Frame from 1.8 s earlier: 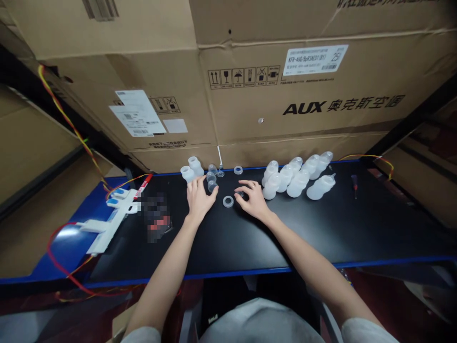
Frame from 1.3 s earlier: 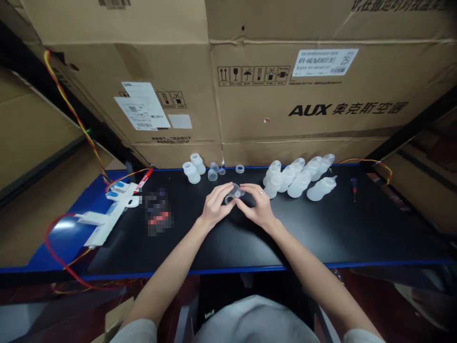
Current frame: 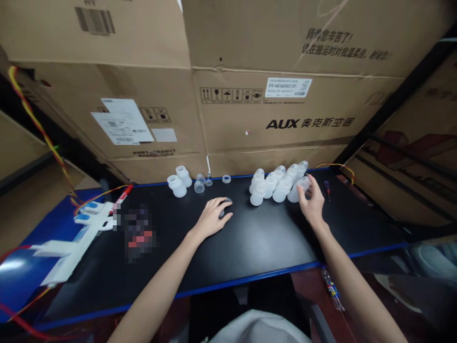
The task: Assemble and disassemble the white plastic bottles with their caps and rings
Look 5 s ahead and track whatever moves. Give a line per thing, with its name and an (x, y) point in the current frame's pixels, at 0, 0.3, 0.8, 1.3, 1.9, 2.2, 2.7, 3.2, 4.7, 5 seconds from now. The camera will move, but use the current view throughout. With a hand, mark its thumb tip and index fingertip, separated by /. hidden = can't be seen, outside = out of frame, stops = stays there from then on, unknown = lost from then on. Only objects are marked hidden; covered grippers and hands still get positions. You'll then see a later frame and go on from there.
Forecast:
white plastic bottle: (176, 186) (176, 186) (176, 186) (176, 186) (176, 186) (176, 186) (176, 186) (176, 186) (216, 218) (212, 209)
translucent screw ring: hidden hidden (215, 210) (222, 202) (226, 207) (230, 216) (231, 218) (226, 199) (229, 207) (223, 195)
clear silicone nipple: hidden hidden (225, 202) (228, 204) (227, 204) (227, 202) (227, 197) (228, 193) (236, 203) (228, 190)
left hand: (230, 213)/(232, 205) (225, 209)/(230, 203) (223, 209)/(223, 196) (225, 206)/(224, 198) (227, 215)/(227, 203) (231, 226)/(233, 212) (235, 227)/(234, 211) (220, 201)/(206, 189) (220, 213)/(229, 210) (217, 205)/(222, 199)
right hand: (298, 187)/(307, 175) (287, 195)/(298, 183) (229, 201)/(225, 201) (229, 203)/(230, 202) (229, 214)/(227, 199) (227, 218)/(225, 204) (227, 215)/(225, 206) (230, 205)/(227, 195) (232, 209)/(228, 199) (233, 206)/(239, 203)

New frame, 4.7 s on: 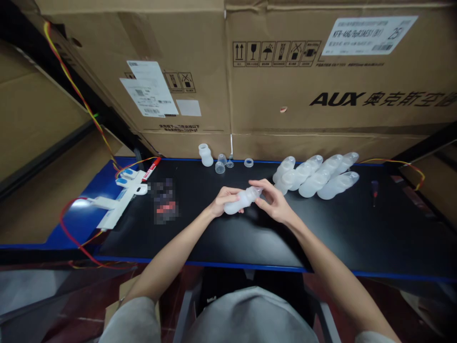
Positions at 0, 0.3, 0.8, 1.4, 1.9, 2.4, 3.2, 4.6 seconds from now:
white plastic bottle: (236, 203) (232, 192) (246, 196) (251, 187) (249, 200) (252, 196) (247, 197) (273, 177)
translucent screw ring: (251, 194) (245, 181) (259, 193) (266, 189) (250, 194) (242, 189) (250, 191) hidden
clear dome cap: (220, 168) (220, 168) (220, 168) (220, 168) (227, 173) (235, 184) (250, 188) (278, 167)
clear silicone nipple: (258, 191) (251, 175) hidden hidden (251, 191) hidden hidden hidden
left hand: (240, 198)/(249, 196) (238, 190)/(244, 184) (248, 201)/(254, 193) (224, 172)/(221, 160) (224, 172)/(223, 165) (239, 191)/(238, 176) (241, 189)/(243, 177) (225, 169)/(225, 165)
right hand: (254, 197)/(250, 186) (256, 195)/(262, 192) (253, 188)/(262, 196) (256, 191)/(263, 180) (242, 205)/(247, 183) (240, 203)/(247, 189) (243, 202)/(249, 187) (241, 172)/(241, 168)

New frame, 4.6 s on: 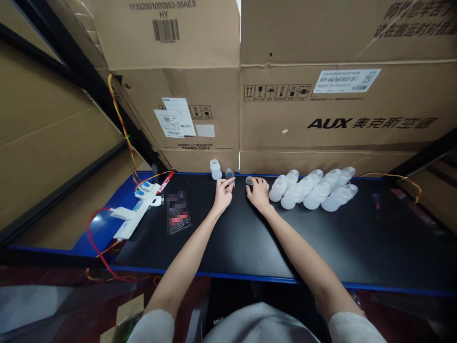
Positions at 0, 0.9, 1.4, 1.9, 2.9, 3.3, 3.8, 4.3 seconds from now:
white plastic bottle: (216, 170) (216, 170) (216, 170) (217, 174) (231, 189) (232, 189) (214, 178) (224, 183)
translucent screw ring: hidden (242, 184) (243, 186) (242, 178) (236, 178) (242, 183) (218, 169) (232, 175)
clear dome cap: (229, 173) (229, 173) (229, 173) (229, 173) (229, 173) (229, 173) (228, 177) (240, 165)
clear silicone nipple: (233, 182) (240, 181) (243, 183) (240, 174) (239, 172) (248, 177) (221, 162) (236, 169)
left hand: (233, 183)/(233, 179) (242, 193)/(246, 185) (240, 190)/(245, 188) (223, 175)/(216, 172) (228, 186)/(236, 191) (239, 192)/(236, 181) (221, 179)/(214, 174) (231, 186)/(227, 178)
right hand: (247, 186)/(247, 182) (244, 185)/(240, 184) (242, 187)/(239, 186) (239, 181)/(241, 174) (240, 178)/(243, 172) (235, 174)/(246, 160) (228, 180)/(230, 172) (242, 163)/(246, 162)

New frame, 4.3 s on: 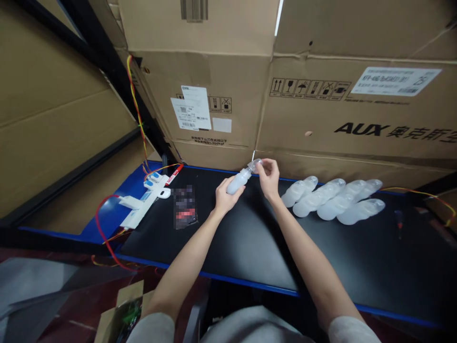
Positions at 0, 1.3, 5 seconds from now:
white plastic bottle: (236, 183) (263, 207) (322, 213)
translucent screw ring: (245, 174) (263, 201) (322, 203)
clear dome cap: (256, 166) (267, 199) (323, 197)
left hand: (243, 187)/(239, 178) (265, 213)/(262, 205) unknown
right hand: (258, 163)/(261, 162) (262, 205)/(264, 188) (414, 252)/(447, 237)

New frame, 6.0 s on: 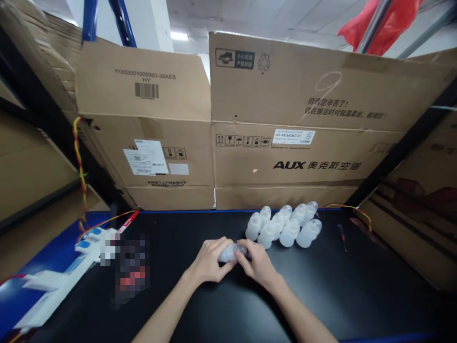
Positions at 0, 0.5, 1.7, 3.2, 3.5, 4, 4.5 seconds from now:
white plastic bottle: (227, 253) (220, 251) (204, 241) (178, 226) stops
translucent screw ring: (234, 252) (228, 248) (213, 235) (225, 253) (221, 250) (204, 234) (201, 232)
clear dome cap: (241, 251) (233, 248) (222, 236) (221, 227) stops
clear silicone nipple: hidden hidden hidden (228, 253) (235, 243) (222, 244) (222, 244)
left hand: (231, 262)/(233, 250) (226, 254)/(228, 239) (215, 241)/(210, 231) (229, 258)/(232, 250) (224, 253)/(225, 245) (207, 237)/(205, 228) (228, 248)/(229, 242)
right hand: (237, 255)/(235, 248) (234, 257)/(231, 244) (228, 240)/(231, 225) (232, 252)/(229, 253) (236, 240)/(233, 241) (224, 247)/(223, 236) (248, 226)/(253, 210)

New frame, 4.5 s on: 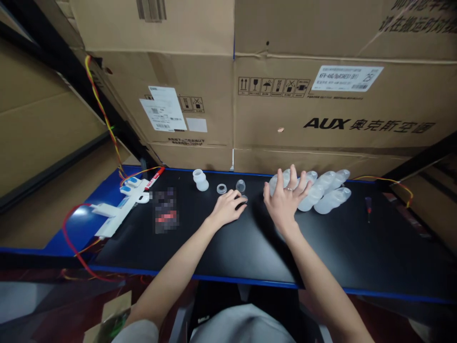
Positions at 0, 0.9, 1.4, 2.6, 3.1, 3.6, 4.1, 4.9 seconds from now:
white plastic bottle: (274, 185) (243, 213) (234, 215) (230, 209) (230, 214) (220, 201) (228, 213) (204, 196)
translucent screw ring: hidden (255, 203) (250, 205) (239, 205) (240, 214) (227, 198) (238, 214) (234, 219)
clear dome cap: (272, 186) (263, 200) (256, 203) (242, 205) stops
clear silicone nipple: hidden hidden hidden hidden (245, 215) (255, 202) stops
left hand: (245, 204)/(247, 200) (248, 222)/(252, 217) (236, 230)/(243, 219) (238, 211)/(235, 202) (235, 218)/(236, 206) (228, 204)/(224, 197) (237, 220)/(238, 204) (210, 196)/(206, 186)
right hand: (267, 186)/(275, 171) (259, 208)/(261, 192) (271, 203)/(273, 184) (240, 210)/(242, 200) (246, 211)/(245, 217) (257, 206)/(255, 198) (236, 221)/(239, 212) (236, 226)/(233, 211)

